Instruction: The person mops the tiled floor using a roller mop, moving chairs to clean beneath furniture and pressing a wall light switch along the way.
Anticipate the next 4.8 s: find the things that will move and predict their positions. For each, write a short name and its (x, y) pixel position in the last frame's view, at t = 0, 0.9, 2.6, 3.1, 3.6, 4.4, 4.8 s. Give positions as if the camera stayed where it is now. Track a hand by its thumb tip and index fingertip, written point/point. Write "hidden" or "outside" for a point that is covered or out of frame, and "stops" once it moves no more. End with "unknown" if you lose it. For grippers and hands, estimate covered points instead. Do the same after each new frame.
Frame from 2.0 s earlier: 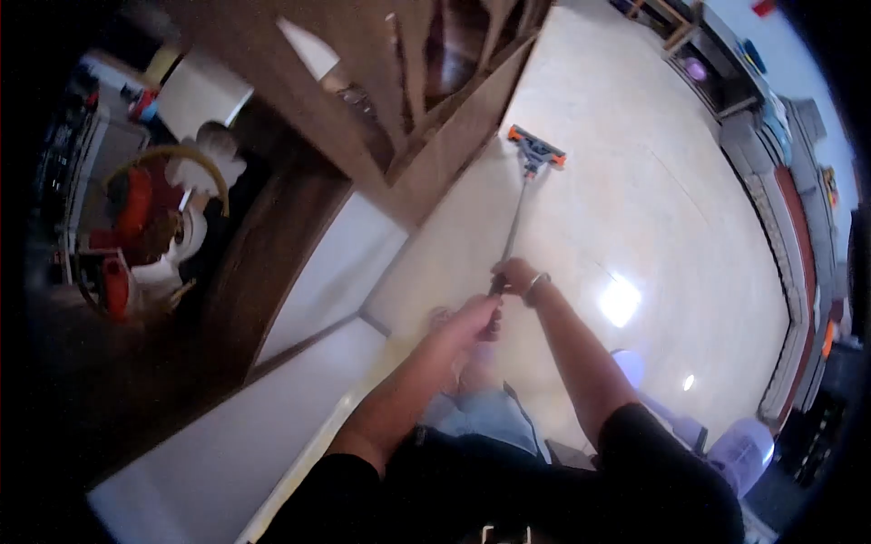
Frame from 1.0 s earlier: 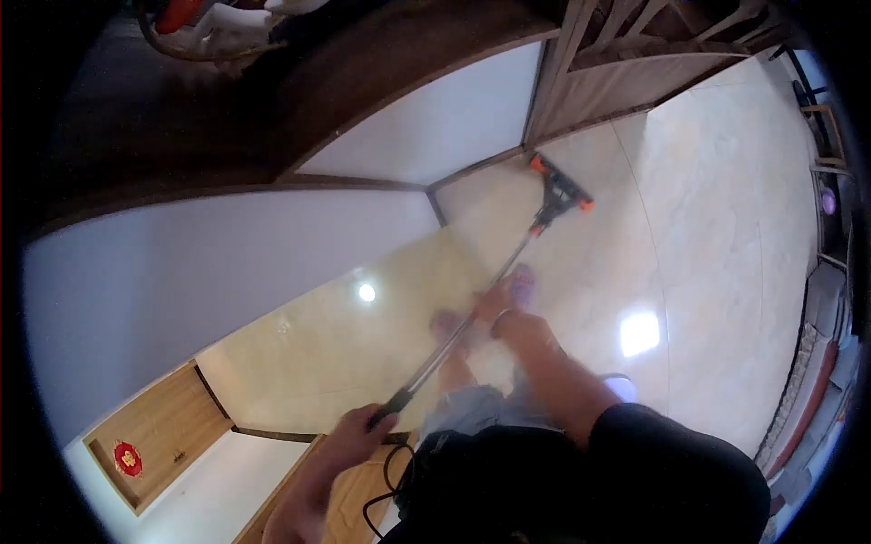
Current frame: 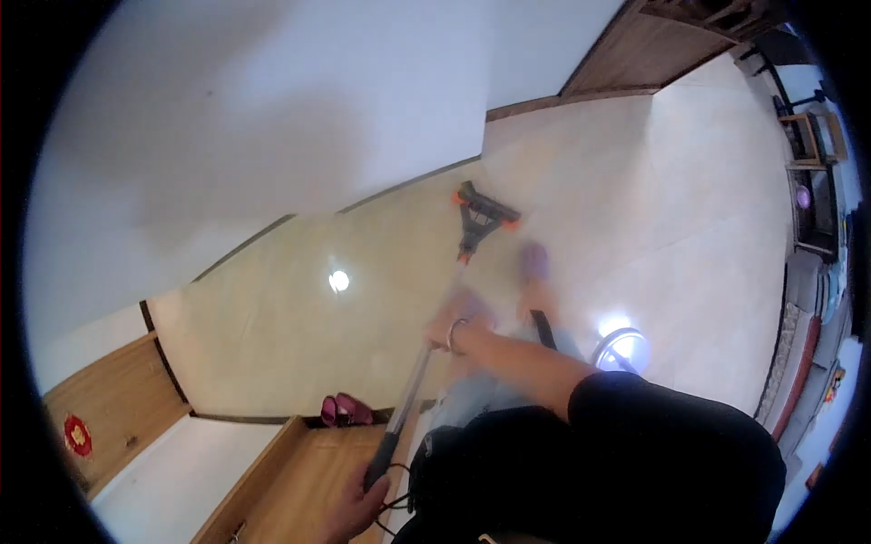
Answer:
gray and orange roller mop with metal handle: (455, 288) (566, 220) (674, 254) (519, 312) (386, 350) (646, 379) (427, 440)
left hand: (389, 478)/(385, 463) (536, 402)/(506, 367) (643, 316)/(629, 328) (392, 402)/(387, 408) (268, 465)/(265, 459) (556, 419)/(561, 404) (390, 267)/(392, 255)
right hand: (432, 337)/(444, 308) (512, 250)/(522, 246) (626, 275)/(628, 271) (470, 325)/(476, 326) (350, 354)/(365, 354) (600, 406)/(609, 400) (332, 504)/(349, 500)

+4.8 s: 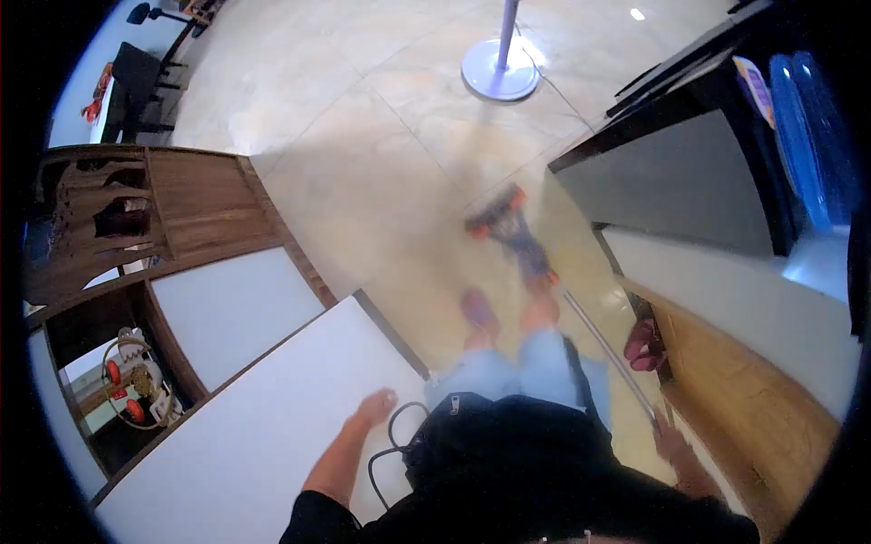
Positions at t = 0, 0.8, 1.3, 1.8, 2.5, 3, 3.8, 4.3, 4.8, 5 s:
gray and orange roller mop with metal handle: (588, 321) (603, 358) (627, 457) (626, 375) (641, 463) (587, 375) (604, 463) (487, 407) (543, 462) (498, 440)
left hand: (397, 400)/(394, 395) (505, 424)/(499, 402) (618, 496)/(638, 487) (609, 390)/(612, 385) (640, 498)/(648, 490) (572, 390)/(583, 375) (619, 503)/(625, 498) (508, 421)/(512, 413) (567, 514)/(572, 506) (532, 470)/(532, 466)
right hand: (653, 430)/(657, 406) (623, 415)/(628, 395) (642, 535)/(646, 525) (641, 466)/(645, 450) (667, 533)/(660, 532) (605, 440)/(602, 424) (641, 529)/(642, 520) (533, 469)/(531, 456) outside/(593, 540) (554, 514)/(553, 503)

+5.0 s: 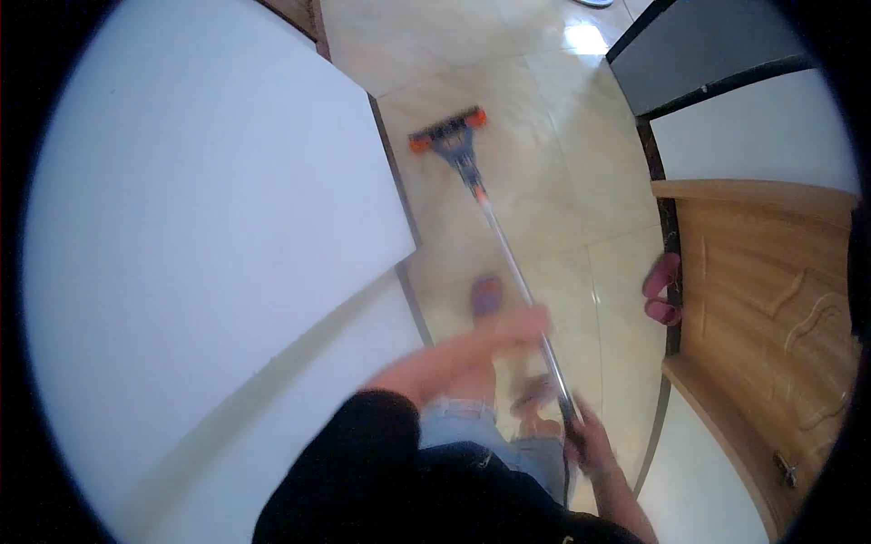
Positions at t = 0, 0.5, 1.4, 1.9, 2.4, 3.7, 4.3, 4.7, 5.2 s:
gray and orange roller mop with metal handle: (504, 245) (507, 340) (505, 448) (524, 477) (483, 447) (568, 509) (580, 488) (583, 519) (655, 452)
left hand: (535, 343)/(536, 335) (525, 398)/(538, 382) (522, 463)/(522, 456) (542, 506)/(543, 498) (486, 442)/(496, 435) (568, 507)/(570, 502) (576, 530)/(583, 524) outside (630, 443)/(640, 433)
right hand: (575, 419)/(571, 400) (562, 472)/(563, 451) (552, 543)/(553, 530) outside (518, 538)/(522, 522) outside outside outside (637, 503)/(634, 497)

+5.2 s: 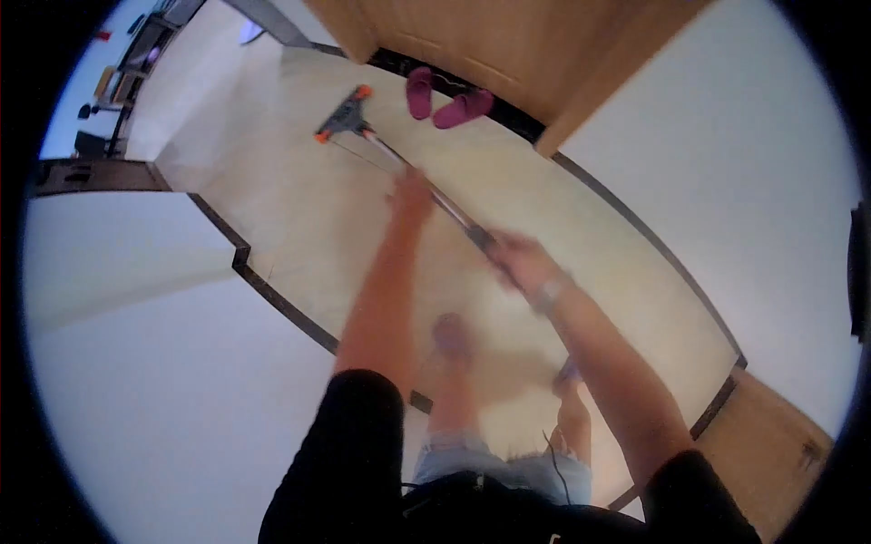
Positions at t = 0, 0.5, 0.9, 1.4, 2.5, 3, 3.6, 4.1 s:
gray and orange roller mop with metal handle: (396, 156) (634, 349) (633, 269) (729, 376) (648, 428) (682, 466) (698, 433) (722, 448)
left hand: (433, 203)/(428, 179) (659, 413)/(669, 392) (641, 312)/(641, 306) (740, 417)/(742, 412) (681, 455)/(687, 442) (710, 511)/(712, 504) (701, 445)/(704, 436) (739, 476)/(743, 470)
right hand: (496, 249)/(492, 249) (714, 468)/(708, 466) (721, 385)/(719, 376) (770, 474)/(770, 470) (707, 484)/(707, 473) (730, 525)/(731, 518) (729, 473)/(727, 467) (765, 484)/(764, 488)

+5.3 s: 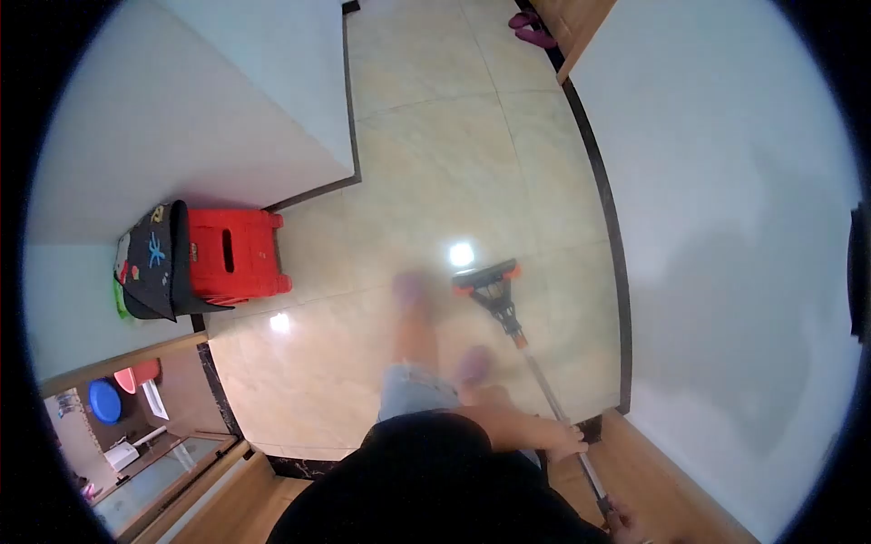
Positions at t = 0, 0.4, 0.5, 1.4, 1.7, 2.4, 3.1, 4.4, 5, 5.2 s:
gray and orange roller mop with metal handle: (543, 384) (450, 258) (416, 209) (372, 314) (329, 305) (333, 377) (310, 455) (420, 372) (503, 383) (518, 361)
left hand: (552, 455)/(578, 450) (481, 317)/(489, 309) (399, 187)/(402, 178) (396, 390)/(415, 379) (361, 366)/(365, 350) (364, 419)/(369, 412) (324, 495)/(332, 490) (406, 406)/(408, 399) (448, 450)/(469, 449) (466, 431)/(478, 426)
right hand: (613, 507)/(606, 513) (514, 392)/(514, 376) (472, 306)/(473, 294) (426, 463)/(429, 436) (361, 436)/(365, 412) (380, 493)/(386, 479) outside (388, 494)/(393, 487) (454, 530)/(455, 524) (462, 512)/(467, 507)

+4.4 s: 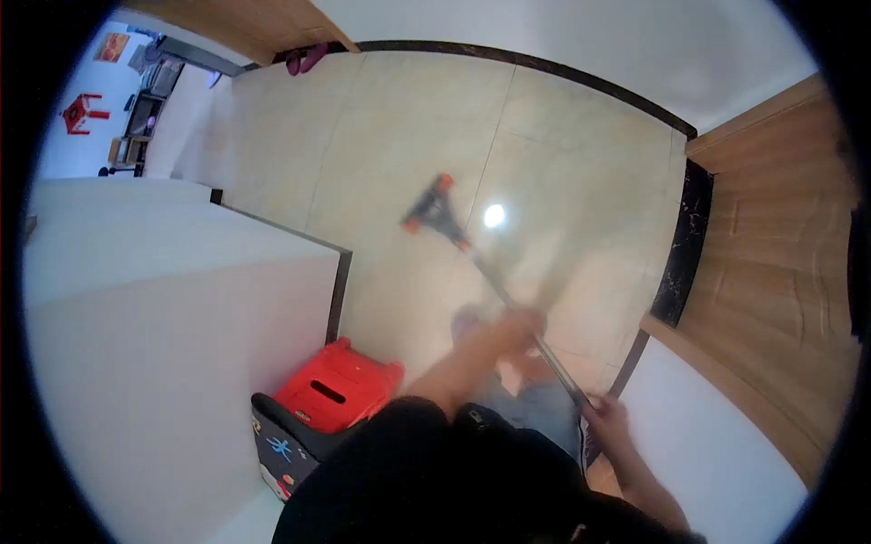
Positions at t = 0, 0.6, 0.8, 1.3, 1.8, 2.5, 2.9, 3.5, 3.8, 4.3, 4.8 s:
gray and orange roller mop with metal handle: (493, 283) (550, 209) (536, 182) (505, 80) (473, 369) (593, 185) (585, 268) (674, 191) (678, 249) (534, 438) (693, 286)
left hand: (530, 324)/(528, 319) (578, 304)/(597, 284) (566, 270)/(574, 258) (505, 137)/(516, 136) (426, 437)/(461, 434) (559, 231)/(580, 223) (542, 342)/(556, 360) (638, 237)/(644, 237) (640, 282)/(650, 281) (484, 495)/(492, 495) (650, 287)/(668, 292)
right hand: (583, 404)/(583, 394) (652, 357)/(650, 352) (627, 326)/(630, 318) (515, 173)/(524, 170) (422, 517)/(424, 510) (548, 294)/(561, 285) (527, 425)/(531, 422) (646, 291)/(646, 290) (636, 356)/(642, 348) outside (658, 342)/(664, 332)

